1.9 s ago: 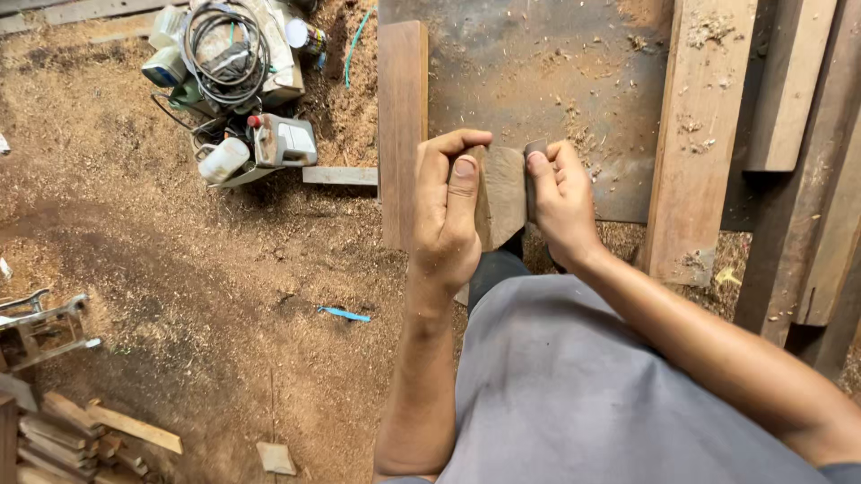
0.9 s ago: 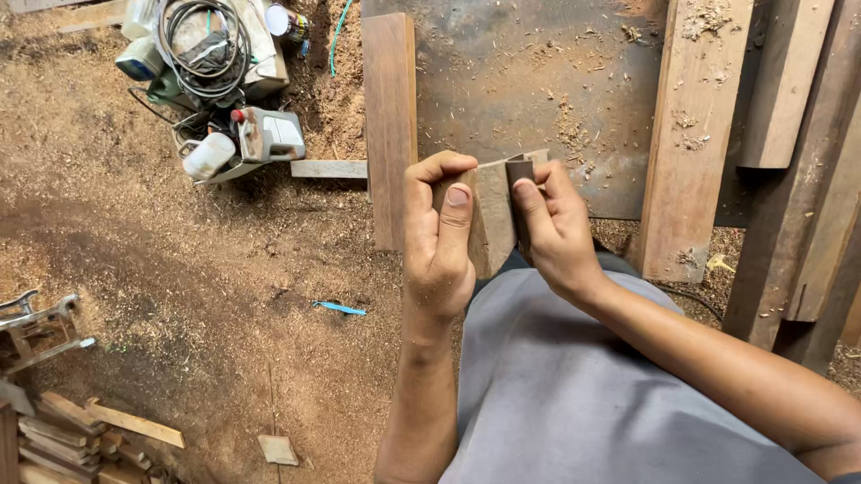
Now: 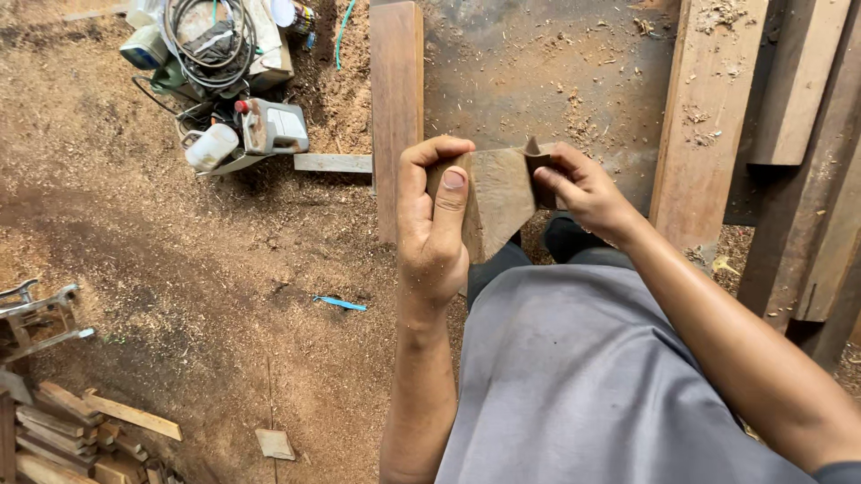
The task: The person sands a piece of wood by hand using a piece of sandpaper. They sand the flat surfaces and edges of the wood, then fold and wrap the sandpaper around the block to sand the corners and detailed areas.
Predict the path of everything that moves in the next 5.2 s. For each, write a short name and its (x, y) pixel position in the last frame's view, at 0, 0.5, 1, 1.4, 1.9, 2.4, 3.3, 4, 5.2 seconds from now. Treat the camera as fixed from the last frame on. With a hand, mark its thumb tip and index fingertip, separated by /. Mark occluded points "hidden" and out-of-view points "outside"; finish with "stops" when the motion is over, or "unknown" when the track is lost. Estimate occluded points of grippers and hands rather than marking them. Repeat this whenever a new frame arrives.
angled wooden block: (495, 196) (483, 188) (452, 207) (465, 212) (465, 203) (456, 191) (469, 180) (446, 157) (467, 193)
dark brown sandpaper piece: (540, 172) (527, 166) (457, 184) (487, 152) (510, 163) (491, 209) (510, 218) (484, 200) (502, 190)
left hand: (453, 165)/(460, 143) (441, 169)/(453, 149) (426, 175)/(437, 155) (426, 178)/(435, 158) (420, 187)/(414, 153) (424, 169)/(409, 136) (436, 155)/(428, 133) (405, 126)/(397, 111) (457, 151)/(456, 120)
right hand: (537, 174)/(527, 166) (527, 165)/(520, 170) (475, 197)/(475, 182) (490, 146)/(489, 143) (500, 142)/(497, 147) (504, 242)/(501, 231) (524, 248)/(517, 179) (492, 239)/(487, 152) (517, 222)/(512, 149)

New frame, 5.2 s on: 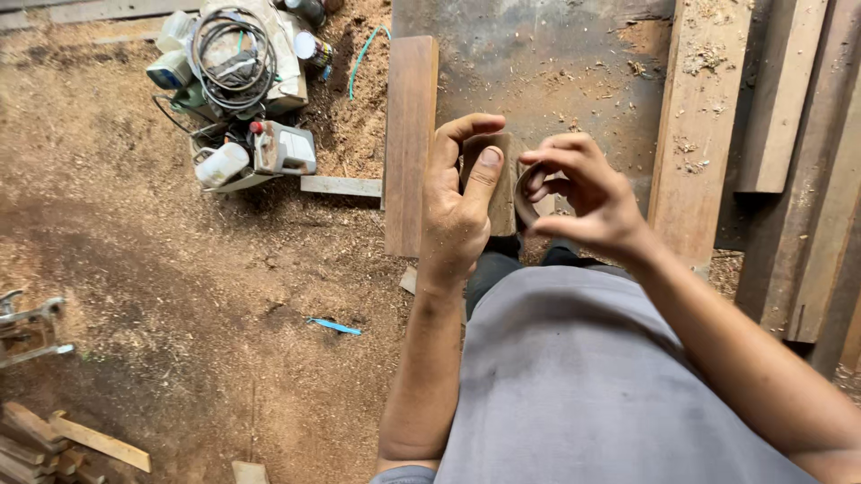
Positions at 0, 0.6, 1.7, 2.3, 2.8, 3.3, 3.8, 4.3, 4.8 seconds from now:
angled wooden block: (500, 188) (507, 197) (524, 180) (516, 190) (543, 196) (547, 164) (521, 177) (531, 184) (525, 187)
dark brown sandpaper piece: (526, 196) (535, 163) (562, 118) (566, 199) (608, 202) (594, 174) (555, 196) (556, 184) (543, 205)
left hand: (494, 150)/(495, 124) (484, 159)/(486, 143) (524, 148)/(522, 121) (484, 173)/(488, 166) (524, 176)/(528, 133) (517, 120)/(524, 128) (548, 246)/(499, 142) (507, 214)/(514, 171) (502, 211)/(514, 176)
right hand: (538, 226)/(536, 159) (538, 186)/(534, 139) (559, 145)/(525, 95) (573, 212)/(552, 169) (603, 226)/(585, 170) (586, 202)/(576, 142) (543, 213)/(545, 177) (560, 167)/(560, 182) (556, 190)/(551, 203)

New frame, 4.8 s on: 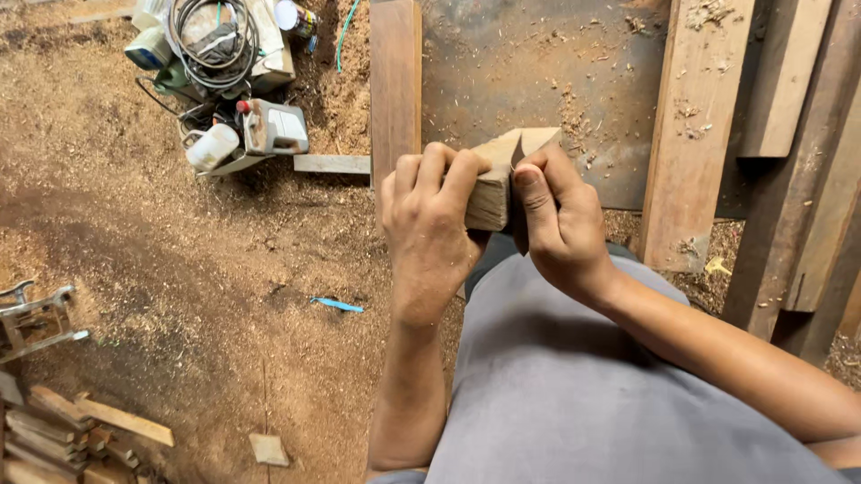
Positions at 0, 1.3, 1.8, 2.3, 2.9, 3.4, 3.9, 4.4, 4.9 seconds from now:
angled wooden block: (498, 177) (492, 180) (473, 177) (470, 178) (474, 183) (479, 186) (464, 176) (474, 179) (467, 178)
dark brown sandpaper piece: (518, 195) (534, 167) (505, 171) (489, 183) (504, 174) (506, 184) (493, 172) (515, 179) (506, 163)
left hand: (475, 203)/(484, 168) (480, 204)/(473, 158) (467, 195)/(457, 150) (454, 185)/(460, 149) (465, 197)/(458, 154) (459, 192)/(462, 157) (466, 187)/(454, 150) (463, 188)/(456, 151) (473, 194)/(456, 151)
right hand: (530, 179)/(527, 191) (521, 217)/(520, 108) (500, 230)/(482, 109) (502, 238)/(479, 122) (507, 235)/(478, 95) (519, 229)/(480, 107) (519, 216)/(484, 123) (506, 206)/(491, 122) (515, 190)/(515, 175)

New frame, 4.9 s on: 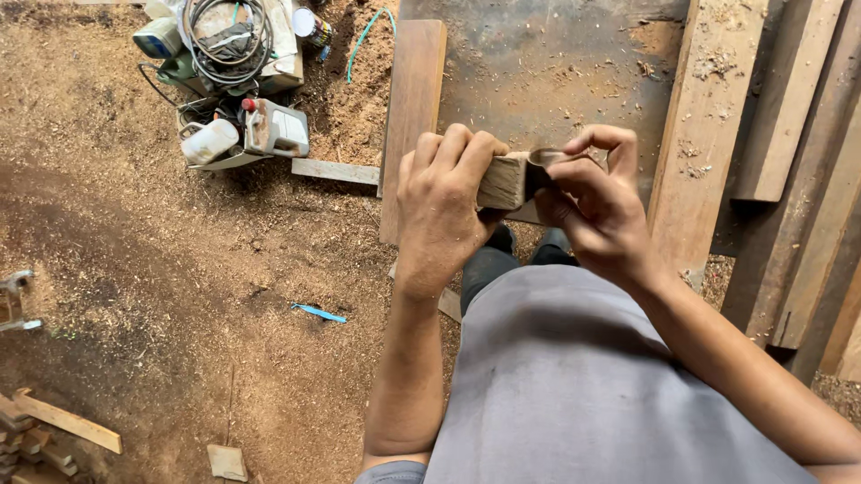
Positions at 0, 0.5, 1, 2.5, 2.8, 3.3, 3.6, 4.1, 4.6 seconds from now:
left hand: (507, 198)/(502, 152) (503, 197)/(502, 153) (502, 200)/(500, 157) (498, 196)/(504, 158) (484, 182)/(493, 149) (501, 205)/(500, 163) (506, 195)/(506, 156) (507, 198)/(514, 157) (500, 197)/(493, 154)
right hand: (545, 199)/(548, 185) (544, 209)/(542, 199) (544, 190)/(540, 179) (545, 205)/(541, 194) (547, 211)/(545, 202) (541, 205)/(546, 194) (552, 208)/(555, 197) (553, 213)/(554, 162) (539, 195)/(536, 154)

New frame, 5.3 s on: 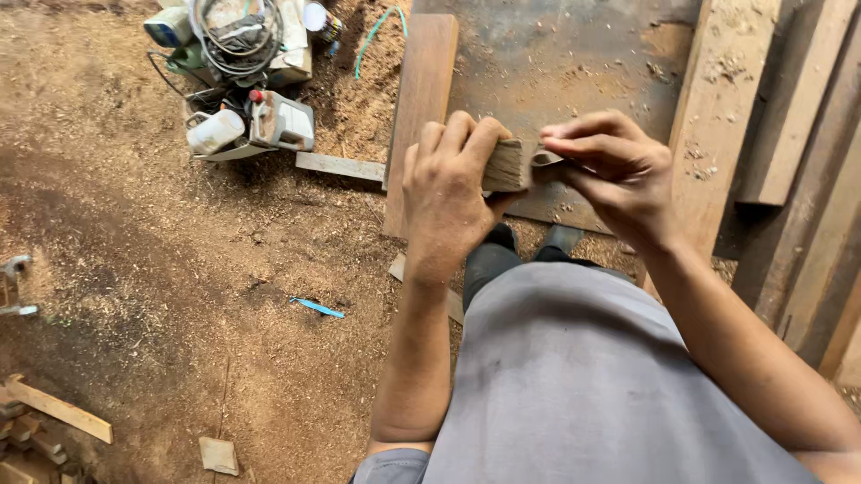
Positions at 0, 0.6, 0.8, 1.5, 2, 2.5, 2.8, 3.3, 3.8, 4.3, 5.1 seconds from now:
angled wooden block: (509, 164) (516, 167) (527, 170) (549, 172) (530, 168) (539, 177) (536, 170) (536, 174) (536, 177) (528, 166) (522, 162)
dark brown sandpaper piece: (546, 159) (553, 161) (563, 165) (586, 160) (565, 159) (571, 170) (563, 180) (569, 161) (569, 163) (560, 165) (555, 160)
left hand: (524, 195)/(505, 141) (524, 191)/(511, 140) (529, 188)/(516, 142) (543, 184)/(543, 141) (537, 185)/(523, 139) (538, 187)/(532, 144) (533, 190)/(533, 145) (545, 198)/(528, 144) (536, 189)/(529, 144) (535, 189)/(524, 141) (529, 183)/(518, 138)
right hand: (555, 172)/(554, 149) (560, 172)/(556, 142) (564, 175)/(562, 143) (579, 173)/(593, 116) (567, 174)/(579, 114) (572, 175)/(587, 117) (573, 198)/(588, 146) (572, 167)/(583, 115) (577, 180)/(583, 128) (575, 188)/(576, 136) (573, 184)/(570, 135)

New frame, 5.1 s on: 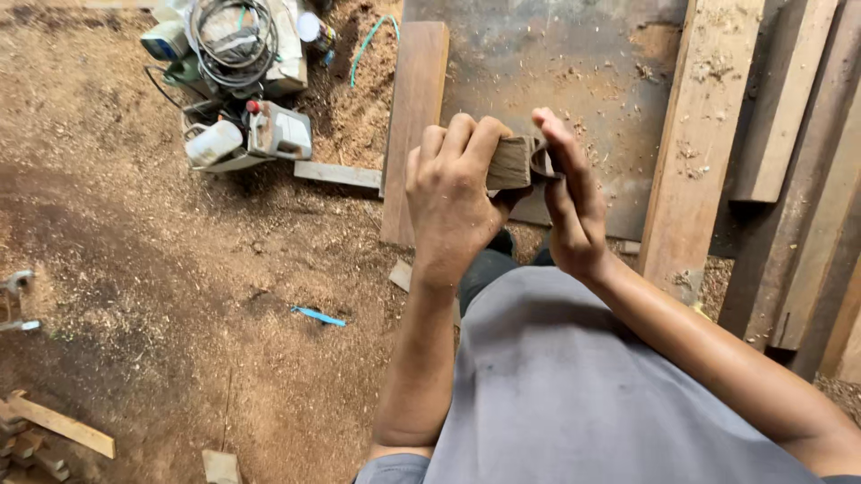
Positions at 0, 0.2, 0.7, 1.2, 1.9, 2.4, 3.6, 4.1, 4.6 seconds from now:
angled wooden block: (510, 161) (520, 158) (516, 158) (511, 167) (496, 168) (501, 172) (494, 159) (486, 172) (489, 183)
dark brown sandpaper piece: (542, 159) (557, 143) (548, 151) (539, 166) (523, 159) (530, 189) (521, 172) (526, 157) (525, 167)
left hand: (518, 182)/(504, 137) (537, 189)/(507, 136) (513, 178)/(507, 134) (514, 182)/(503, 138) (497, 190)/(491, 142) (498, 192)/(496, 146) (513, 176)/(488, 136) (512, 195)/(476, 149) (472, 209)/(471, 166)
right hand: (561, 182)/(555, 134) (563, 156)/(559, 113) (559, 168)/(550, 118) (551, 169)/(541, 120) (533, 169)/(522, 128) (545, 198)/(534, 154) (543, 189)/(537, 133) (534, 168)/(527, 120) (527, 174)/(525, 132)

